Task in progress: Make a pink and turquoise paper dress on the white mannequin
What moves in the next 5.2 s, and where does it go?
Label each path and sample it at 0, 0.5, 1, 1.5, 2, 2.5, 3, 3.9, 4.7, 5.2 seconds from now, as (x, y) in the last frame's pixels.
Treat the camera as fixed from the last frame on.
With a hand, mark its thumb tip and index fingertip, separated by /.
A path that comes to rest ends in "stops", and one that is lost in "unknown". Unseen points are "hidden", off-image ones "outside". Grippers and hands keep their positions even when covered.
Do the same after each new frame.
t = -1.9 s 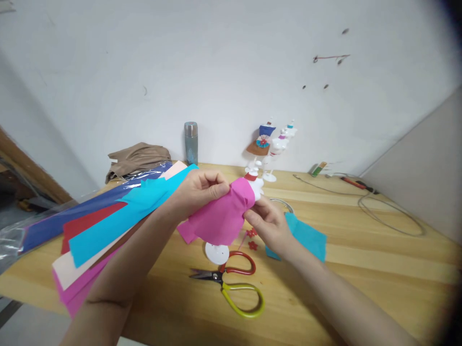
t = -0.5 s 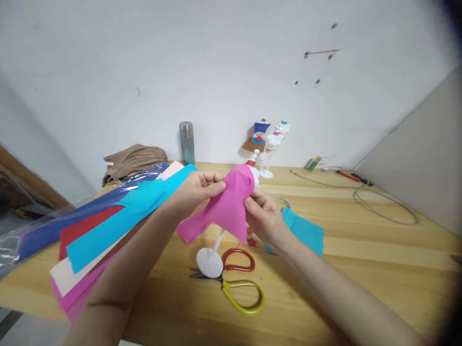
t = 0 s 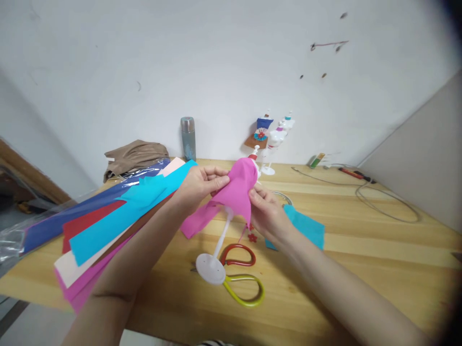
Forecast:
pink paper sheet: (238, 190) (239, 180) (240, 182) (238, 183) (234, 191) (231, 184) stops
white mini mannequin with red collar: (234, 202) (236, 204) (236, 205) (235, 203) (238, 195) (242, 188) (242, 186) stops
left hand: (237, 185)/(230, 179) (235, 175)/(222, 178) (234, 179)/(226, 182) (234, 177)/(222, 192) (242, 186)/(237, 192) (242, 189)/(238, 185) (242, 188)/(238, 184) (230, 187)/(234, 181) (223, 168)/(227, 170) (233, 178)/(233, 175)
right hand: (246, 190)/(237, 188) (239, 188)/(234, 189) (238, 188)/(236, 188) (238, 186)/(235, 188) (239, 188)/(238, 187) (238, 190)/(238, 184) (239, 187)/(233, 179) stops

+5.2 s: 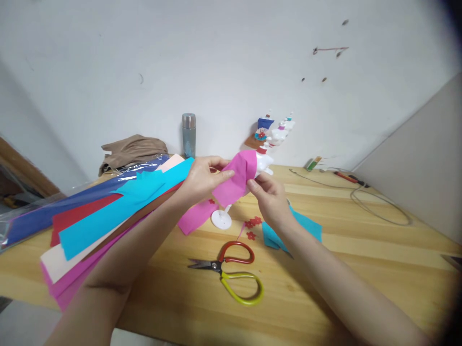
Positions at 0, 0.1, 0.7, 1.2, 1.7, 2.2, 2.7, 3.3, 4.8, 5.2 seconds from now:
left hand: (235, 172)/(235, 170) (236, 172)/(235, 170) (241, 177)/(241, 173) (245, 170)/(235, 178) (240, 173)/(238, 180) (245, 169)/(240, 175) (246, 155)/(234, 170) (244, 154)/(235, 166) (252, 180)/(245, 172) (244, 174)/(239, 176)

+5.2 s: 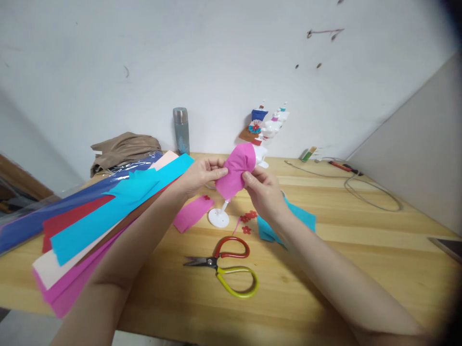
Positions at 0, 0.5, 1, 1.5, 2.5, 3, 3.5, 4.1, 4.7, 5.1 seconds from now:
pink paper sheet: (235, 172) (235, 170) (233, 171) (230, 169) (227, 169) (229, 166) (229, 165) (237, 164) (245, 161) (241, 162)
white mini mannequin with red collar: (241, 174) (238, 175) (238, 176) (237, 176) (233, 176) (234, 174) (234, 173) (238, 175) (250, 168) (241, 171)
left hand: (235, 170)/(231, 172) (234, 168)/(222, 176) (226, 164)/(225, 179) (227, 165)/(223, 178) (228, 170)/(220, 182) unknown
right hand: (240, 172)/(235, 172) (237, 175)/(231, 173) (235, 177)/(229, 172) (235, 175)/(229, 180) (229, 175)/(232, 186) (233, 174)/(227, 173) (233, 174)/(226, 174) (232, 178)/(230, 171) (249, 166)/(245, 163) (235, 175)/(235, 173)

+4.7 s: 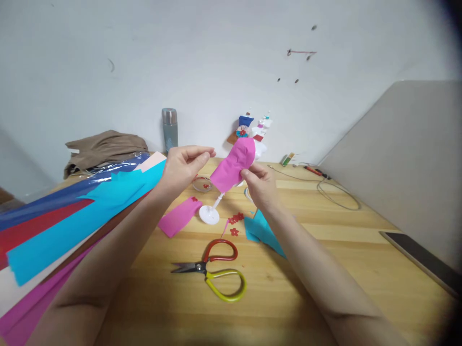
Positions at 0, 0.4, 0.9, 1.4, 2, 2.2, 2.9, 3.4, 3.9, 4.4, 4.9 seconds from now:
pink paper sheet: (234, 164) (231, 166) (227, 165) (222, 166) (219, 167) (219, 167) (181, 165) (195, 188) (208, 189) (202, 182) (198, 181)
white mini mannequin with red collar: (238, 172) (230, 174) (228, 175) (225, 176) (222, 175) (222, 175) (177, 173) (183, 191) (202, 198) (196, 190) (196, 189)
left hand: (213, 153)/(215, 152) (226, 171)/(240, 171) (230, 174)/(230, 167) (229, 178)/(227, 169) (226, 175)/(223, 169) (227, 177)/(222, 170) (169, 152)/(179, 161) (179, 169)/(179, 177) (194, 188)/(190, 183) (191, 180)/(188, 176) (188, 176)/(189, 174)
right hand: (237, 170)/(234, 167) (225, 178)/(224, 176) (224, 177)/(220, 179) (221, 178)/(220, 183) (220, 179)/(225, 188) (221, 178)/(222, 186) (226, 174)/(219, 166) (209, 200)/(208, 186) (223, 192)/(214, 197) (218, 186)/(214, 182) (211, 196)/(203, 204)

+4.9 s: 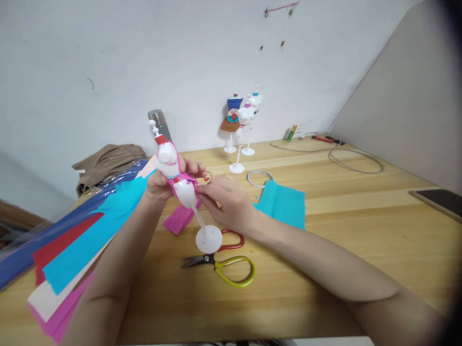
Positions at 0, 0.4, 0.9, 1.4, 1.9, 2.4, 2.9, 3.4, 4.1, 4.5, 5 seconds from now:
pink paper sheet: (185, 180) (180, 177) (202, 164) (207, 162) (205, 165) (196, 168) stops
white mini mannequin with red collar: (183, 188) (180, 184) (210, 171) (211, 168) (210, 172) (204, 174) stops
left hand: (169, 178)/(176, 174) (166, 176)/(172, 171) (211, 173)/(209, 161) (217, 171)/(210, 163) (213, 172)/(212, 165) (202, 175)/(206, 172) (196, 187)/(203, 172) (196, 174)/(199, 167) (197, 173)/(200, 167) (198, 169)/(200, 168) (196, 174)/(194, 175)
right hand: (200, 191)/(196, 200) (197, 202)/(203, 213) (211, 173)/(210, 168) (211, 169)/(205, 167) (211, 170)/(207, 167) (210, 172)/(206, 170) (219, 163)/(216, 162) (196, 187)/(196, 171) (198, 180)/(200, 171) (201, 177)/(200, 171) (201, 175)/(200, 170)

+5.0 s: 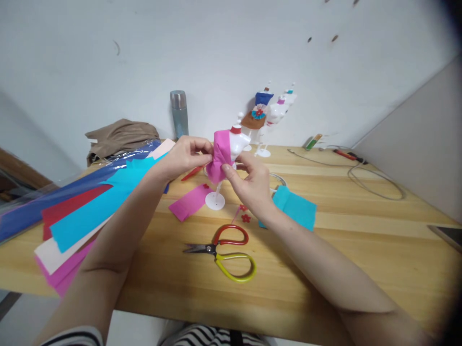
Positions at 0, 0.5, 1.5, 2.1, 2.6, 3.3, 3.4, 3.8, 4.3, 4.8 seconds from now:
left hand: (217, 162)/(215, 163) (219, 161)/(216, 162) (222, 160)/(208, 170) (220, 158)/(217, 170) (221, 159)/(213, 171) (225, 162)/(227, 165) (225, 162)/(227, 166) (224, 165)/(224, 162) (221, 162)/(216, 172) (218, 162)/(220, 169)
right hand: (222, 165)/(220, 159) (225, 162)/(220, 166) (225, 160)/(228, 174) (225, 161)/(223, 170) (226, 161)/(221, 165) (225, 163)/(226, 162) stops

